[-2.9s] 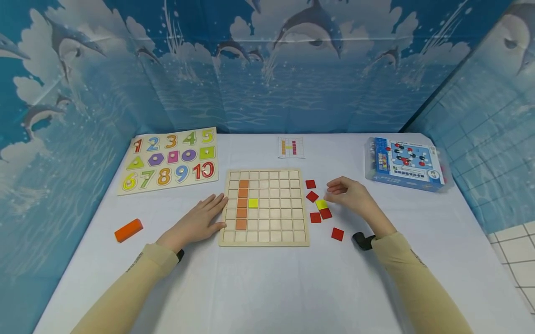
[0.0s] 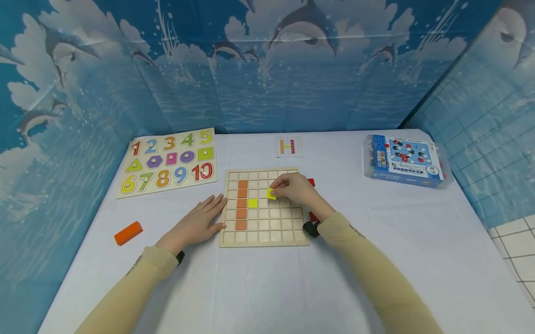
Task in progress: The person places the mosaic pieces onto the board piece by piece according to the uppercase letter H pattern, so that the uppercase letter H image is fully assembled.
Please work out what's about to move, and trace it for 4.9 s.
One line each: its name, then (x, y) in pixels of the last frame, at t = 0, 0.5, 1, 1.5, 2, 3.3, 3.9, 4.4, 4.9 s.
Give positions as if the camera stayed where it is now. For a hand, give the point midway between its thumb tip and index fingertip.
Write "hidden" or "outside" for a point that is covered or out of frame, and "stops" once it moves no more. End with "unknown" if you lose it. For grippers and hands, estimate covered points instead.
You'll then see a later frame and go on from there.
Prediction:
yellow square tile: (272, 194) (263, 201) stops
right hand: (279, 192) (272, 199) (272, 201) (276, 197) (308, 175) (318, 176) (315, 181) (317, 183) (320, 184)

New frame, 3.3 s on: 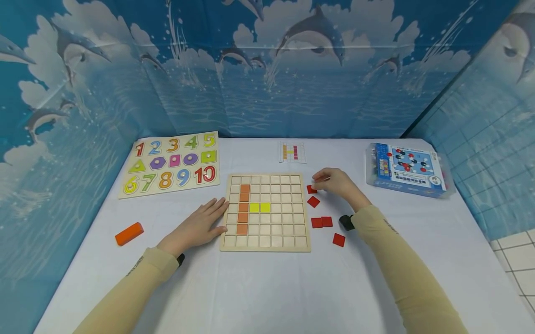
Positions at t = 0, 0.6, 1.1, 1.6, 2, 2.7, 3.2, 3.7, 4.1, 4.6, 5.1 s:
red square tile: (312, 189) (312, 188) (313, 188) (314, 190) (306, 182) (280, 183) (277, 188) stops
right hand: (321, 182) (318, 187) (319, 189) (323, 190) (315, 182) (289, 182) (286, 186) (284, 187) (287, 185) (314, 185) (323, 196)

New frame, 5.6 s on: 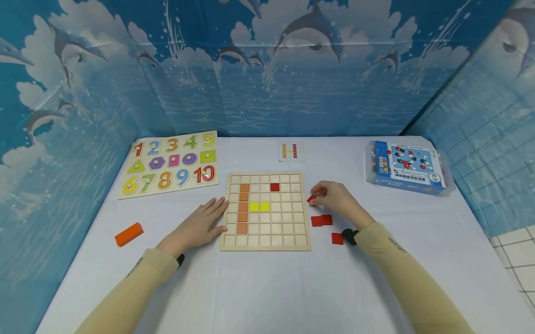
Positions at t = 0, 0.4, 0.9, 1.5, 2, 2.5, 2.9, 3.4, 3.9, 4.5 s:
red square tile: (312, 199) (312, 197) (315, 198) (304, 187) (282, 187) (277, 193) stops
right hand: (318, 198) (318, 199) (321, 201) (312, 189) (290, 187) (284, 191) (284, 195) (284, 195) (286, 192) (326, 198)

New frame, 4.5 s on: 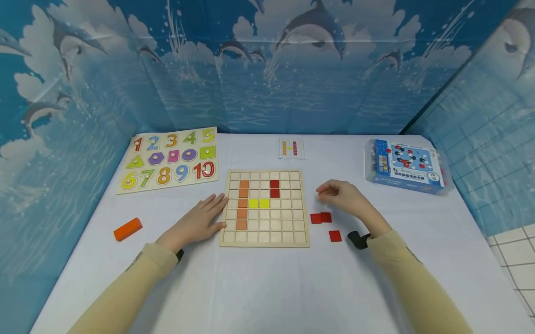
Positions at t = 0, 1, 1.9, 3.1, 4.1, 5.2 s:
red square tile: (326, 217) (326, 217) (326, 216) (319, 207) (277, 201) (275, 204)
right hand: (326, 196) (336, 209) (333, 217) (330, 206) (285, 199) (286, 202)

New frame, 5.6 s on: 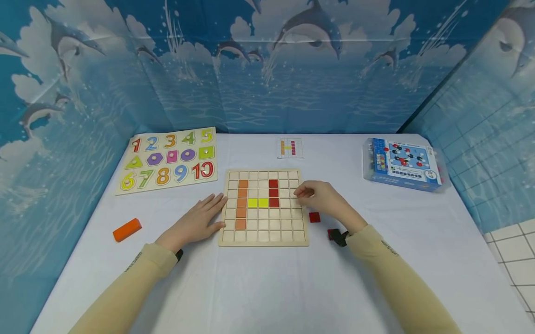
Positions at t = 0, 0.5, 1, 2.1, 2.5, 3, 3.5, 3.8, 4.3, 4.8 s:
red square tile: (314, 217) (314, 217) (314, 217) (314, 217) (315, 217) (315, 219) (295, 210) (281, 208) (275, 212) (275, 213)
right hand: (305, 199) (321, 205) (324, 209) (322, 215) (323, 218) (325, 217) (305, 208) (292, 207) (285, 209) (285, 211)

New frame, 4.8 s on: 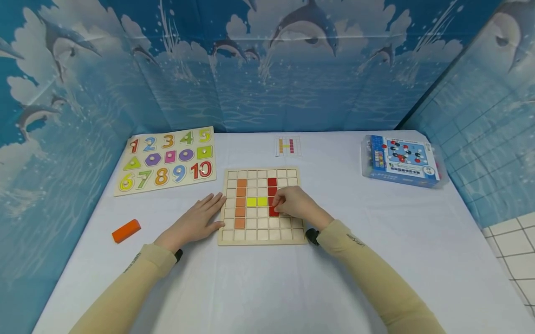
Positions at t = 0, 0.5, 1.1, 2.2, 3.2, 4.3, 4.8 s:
red square tile: (332, 232) (332, 232) (332, 232) (332, 232) (332, 230) (300, 223) (277, 216)
right hand: (283, 210) (283, 210) (309, 207) (337, 225) (340, 232) (308, 223) (286, 216)

